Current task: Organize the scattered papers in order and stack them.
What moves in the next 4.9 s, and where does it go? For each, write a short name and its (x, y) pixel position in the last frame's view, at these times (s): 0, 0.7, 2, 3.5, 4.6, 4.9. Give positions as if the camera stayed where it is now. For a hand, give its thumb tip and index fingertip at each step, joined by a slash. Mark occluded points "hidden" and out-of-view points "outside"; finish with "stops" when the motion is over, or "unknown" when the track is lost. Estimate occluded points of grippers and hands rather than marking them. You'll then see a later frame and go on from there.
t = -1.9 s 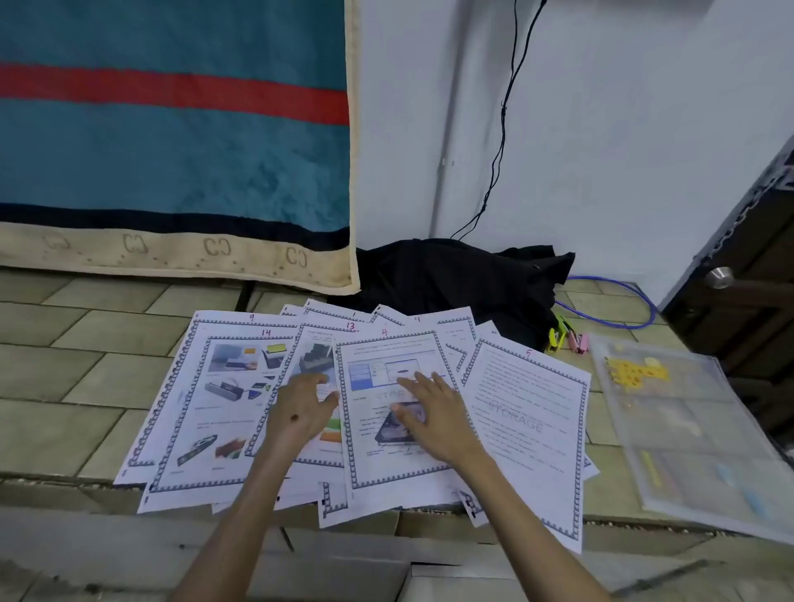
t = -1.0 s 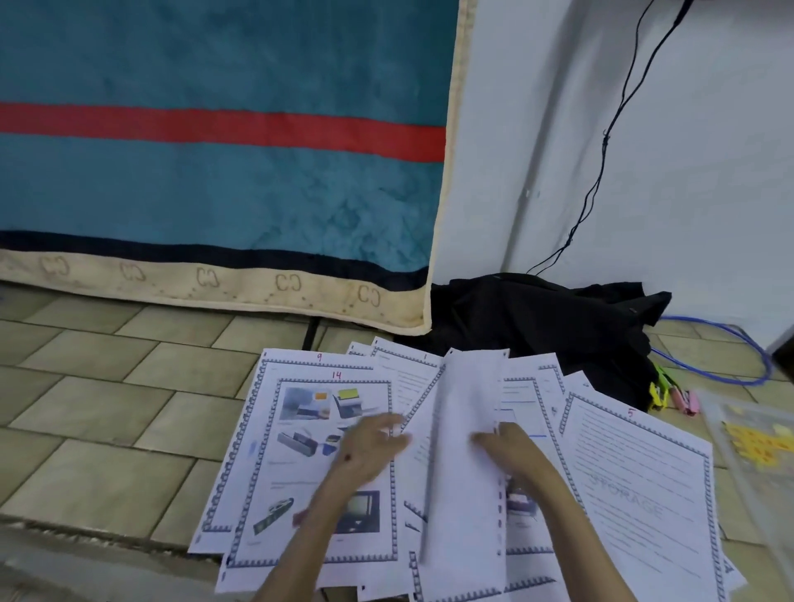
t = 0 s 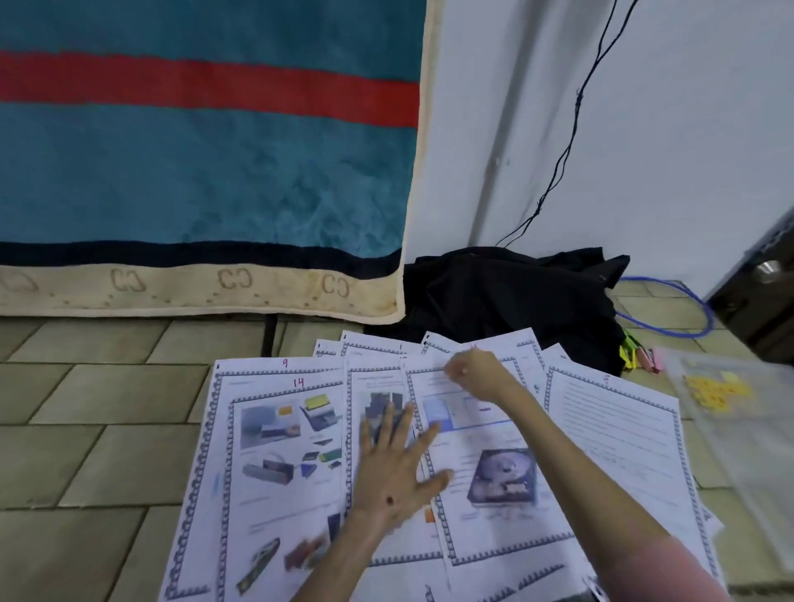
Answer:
text sheet numbered 1: (378, 346) (377, 346) (385, 281) (554, 448) (594, 432) (604, 423)
hard drive picture sheet numbered 4: (496, 465) (496, 465) (496, 465) (476, 499) (344, 493) (344, 493)
colorful picture sheet numbered 13: (391, 459) (391, 459) (391, 459) (391, 459) (478, 479) (473, 481)
left hand: (450, 474)/(431, 446) (437, 450)/(419, 406) (387, 451)/(340, 413) (423, 415)/(410, 404) (508, 450)/(463, 414) (490, 455)/(448, 412)
right hand: (458, 371)/(457, 388) (397, 344)/(402, 346) (474, 224)/(480, 219) (596, 445)/(595, 432) (642, 451)/(625, 439) (648, 449)/(632, 437)

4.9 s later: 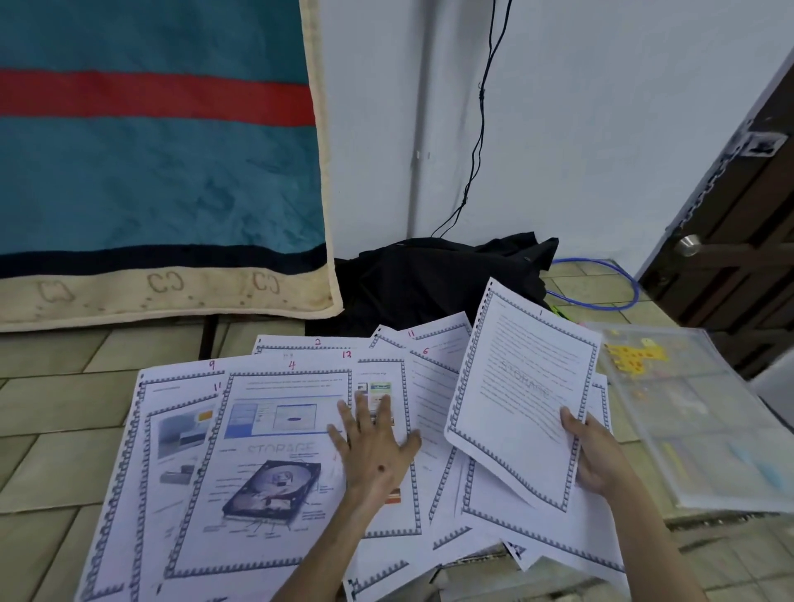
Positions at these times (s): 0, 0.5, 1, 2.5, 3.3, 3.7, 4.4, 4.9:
text sheet numbered 1: (524, 391) (521, 431) (508, 435) (525, 418) (514, 426) (530, 418) stops
hard drive picture sheet numbered 4: (263, 472) (263, 472) (276, 472) (196, 447) stops
colorful picture sheet numbered 13: (378, 447) (370, 447) (325, 440) stops
text sheet numbered 6: (428, 403) (428, 403) (428, 403) (401, 428) (404, 431) (412, 433) (355, 403) (411, 430)
left hand: (417, 429)/(381, 393) (395, 407)/(370, 381) (245, 409)/(153, 425) (367, 413)/(358, 405) (421, 487)/(416, 427) (424, 565)/(429, 472) (279, 451)/(283, 442) (308, 425)/(341, 447)
right hand: (562, 410)/(550, 402) (565, 432)/(560, 425) (541, 420)/(546, 421) (563, 427)/(555, 417) (512, 418)/(509, 398) (457, 440)/(460, 406) (480, 425)/(478, 403) (482, 415)/(478, 405)

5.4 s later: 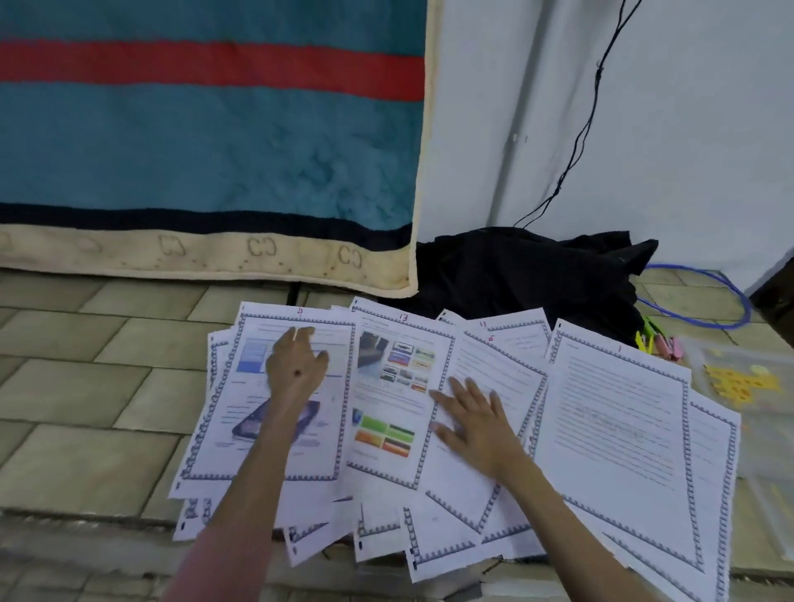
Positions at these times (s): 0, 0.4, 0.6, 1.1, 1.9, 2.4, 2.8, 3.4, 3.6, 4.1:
text sheet numbered 2: hidden (317, 289) (317, 289) (317, 289) (361, 310) (365, 292) (364, 261) (396, 228) (454, 275) (489, 452)
hard drive picture sheet numbered 4: (279, 397) (299, 405) (299, 408) (271, 398) stops
colorful picture sheet numbered 13: (395, 397) (399, 410) (410, 414) (428, 434) stops
flash drive picture sheet numbered 14: (304, 511) (275, 507) (293, 516) (334, 469) stops
text sheet numbered 6: (486, 422) (465, 290) stops
left hand: (325, 350)/(307, 329) (275, 365)/(241, 357) (259, 356)/(244, 345) (342, 340)/(322, 314) (397, 388)/(388, 350) (403, 396)/(391, 356) (404, 393)/(391, 356) (383, 367)/(376, 346) (327, 329)/(345, 328) (399, 395)/(406, 384)
right hand: (436, 422)/(432, 387) (419, 411)/(418, 376) (434, 396)/(430, 375) (454, 418)/(448, 380) (405, 318)/(407, 314) (418, 269)/(415, 271) (424, 230)/(423, 232) (494, 166)/(485, 149) (535, 172)/(529, 159) (502, 342)/(513, 324)

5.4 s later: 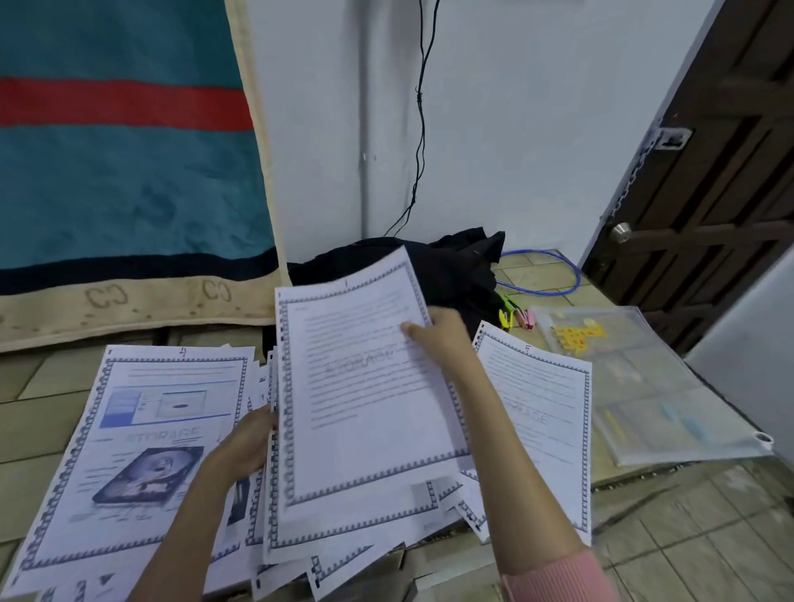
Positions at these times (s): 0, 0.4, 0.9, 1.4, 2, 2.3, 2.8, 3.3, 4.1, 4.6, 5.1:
text sheet numbered 1: (366, 379) (341, 436) (354, 424) (357, 419) (361, 419) stops
text sheet numbered 2: (347, 524) (345, 443) (363, 431) (376, 508) (378, 517) hidden hidden hidden hidden hidden hidden
hard drive picture sheet numbered 4: (143, 459) (143, 459) (167, 446) (118, 457) (194, 457) (193, 461) (185, 462) stops
flash drive picture sheet numbered 14: (236, 521) (236, 521) (236, 521) (236, 521) (236, 521) (236, 521) (236, 521) (236, 521) (236, 521) (236, 521) (111, 394)
text sheet numbered 9: hidden hidden (48, 539) (48, 539) (48, 539) (106, 404) (88, 406) (73, 447) (84, 404) (79, 363) (81, 378)
text sheet numbered 15: hidden hidden outside hidden hidden hidden (15, 421) (27, 385) outside stops
left hand: (292, 409)/(302, 408) (302, 413)/(302, 399) (128, 410)/(92, 408) (23, 449)/(20, 456) (130, 437)/(138, 443) (118, 411)/(116, 433) (97, 406)/(79, 415) (2, 402)/(21, 400) (110, 411)/(104, 422) (69, 404)/(50, 395) (113, 411)/(107, 403)
right hand: (405, 324)/(405, 323) (384, 397)/(395, 396) (391, 382)/(390, 371) (389, 379)/(393, 372) (395, 380)/(396, 377) stops

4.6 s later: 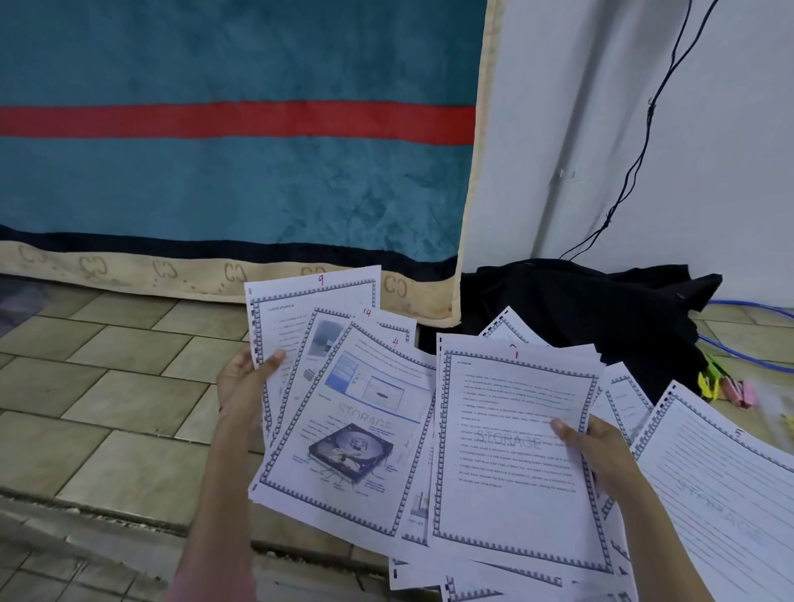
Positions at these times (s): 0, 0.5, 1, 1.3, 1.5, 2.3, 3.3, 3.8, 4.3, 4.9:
text sheet numbered 1: (515, 457) (517, 456) (517, 441) (566, 457) (593, 481) (593, 486) (589, 482) (590, 483) (574, 469) (570, 447)
text sheet numbered 3: hidden hidden hidden hidden hidden (430, 499) (430, 499) (446, 415) (435, 392) (393, 385)
hard drive picture sheet numbered 4: (354, 432) (354, 432) (343, 439) (358, 452) stops
colorful picture sheet numbered 13: (419, 503) (419, 503) (419, 503) (419, 503) (514, 489) (550, 548) stops
flash drive picture sheet numbered 14: (320, 354) (326, 363) (373, 341) (397, 346) stops
left hand: (283, 358)/(275, 348) (306, 372)/(302, 364) (295, 385)/(277, 373) (430, 398)/(419, 391) (451, 406)/(422, 393) (409, 406)/(384, 376) (428, 395)/(412, 367) (432, 362)/(410, 354) (411, 313)/(402, 311) (362, 280)/(358, 279)
right hand: (553, 423)/(553, 416) (551, 422)/(552, 418) (561, 416)/(557, 413) (618, 427)/(612, 421) (640, 451)/(635, 447) (641, 455)/(638, 450) (641, 454)/(639, 447) (640, 455)/(638, 448) (622, 441)/(621, 431) (622, 429)/(613, 440)

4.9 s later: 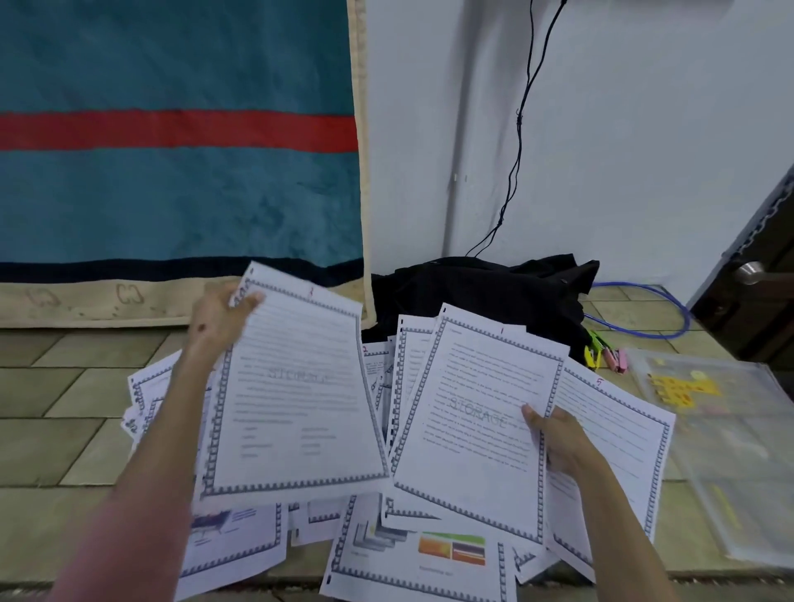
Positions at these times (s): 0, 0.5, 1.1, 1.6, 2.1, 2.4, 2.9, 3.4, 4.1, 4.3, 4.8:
text sheet numbered 1: (480, 428) (462, 416) (348, 422) (459, 428) (452, 437) (453, 438) (454, 435) (454, 429) (459, 385) (388, 429) (398, 388)
text sheet numbered 2: (416, 372) (392, 383) hidden hidden hidden hidden hidden hidden hidden hidden hidden
text sheet numbered 3: (298, 391) (326, 459) (341, 545) hidden hidden hidden hidden hidden hidden hidden hidden
hard drive picture sheet numbered 4: (217, 528) (217, 528) (217, 528) (217, 528) (217, 528) (182, 478) (203, 461) (293, 420) (333, 455) (292, 449) (389, 402)
left hand: (260, 289)/(259, 288) (295, 367)/(285, 367) (300, 366)/(311, 354) (329, 423)/(308, 391) (220, 406)/(155, 408) (214, 406)/(145, 422) (184, 364)/(178, 363) (261, 321)/(262, 325) (293, 370)/(293, 370) (320, 364)/(322, 377) (356, 347)/(359, 336)
right hand: (521, 404)/(516, 416) (491, 397)/(488, 393) (390, 392)/(405, 380) (484, 400)/(489, 398) (472, 408)/(485, 408) (476, 411)/(480, 408) (481, 409)/(482, 404) (474, 406)/(474, 405) (493, 375)/(496, 383) (428, 412)/(432, 411) (432, 379)/(436, 370)

